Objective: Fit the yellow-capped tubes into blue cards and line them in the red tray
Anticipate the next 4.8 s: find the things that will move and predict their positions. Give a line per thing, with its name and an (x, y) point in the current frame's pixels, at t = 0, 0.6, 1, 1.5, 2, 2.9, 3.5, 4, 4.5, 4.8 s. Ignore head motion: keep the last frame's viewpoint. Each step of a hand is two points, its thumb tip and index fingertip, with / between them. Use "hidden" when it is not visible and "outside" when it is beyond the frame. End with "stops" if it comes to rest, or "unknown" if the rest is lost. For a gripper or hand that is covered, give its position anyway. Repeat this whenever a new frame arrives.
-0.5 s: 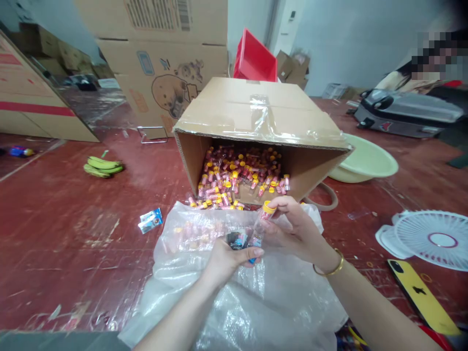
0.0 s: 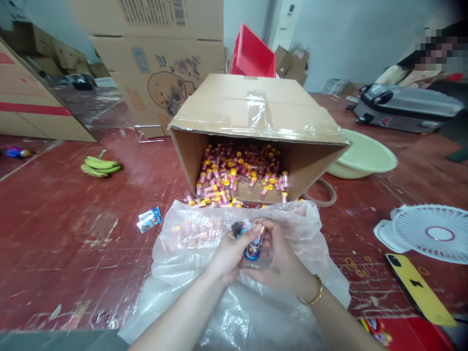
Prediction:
yellow-capped pink tube: (257, 238) (282, 247) (280, 248) (341, 295) (380, 326) hidden hidden hidden hidden hidden
blue printed card: (253, 250) (278, 260) (275, 261) (339, 302) (378, 328) hidden hidden hidden hidden hidden
bunch of blue cards: (241, 230) (261, 244) (258, 241) (243, 240) (248, 238) (242, 240) (246, 245) (246, 243) (245, 244) (244, 248)
yellow-capped pink tube: hidden hidden hidden hidden hidden (270, 199) (269, 218) (270, 225) (270, 230) (283, 228)
left hand: (265, 227)/(265, 229) (285, 250)/(280, 247) (286, 250)/(279, 244) (263, 239)/(252, 235) (265, 235)/(255, 232) (261, 242)/(251, 246) (263, 237)/(260, 238) (254, 225)/(258, 237) (260, 235)/(260, 239) (264, 246)/(258, 249)
right hand: (245, 271)/(255, 227) (266, 268)/(280, 235) (265, 268)/(280, 237) unknown

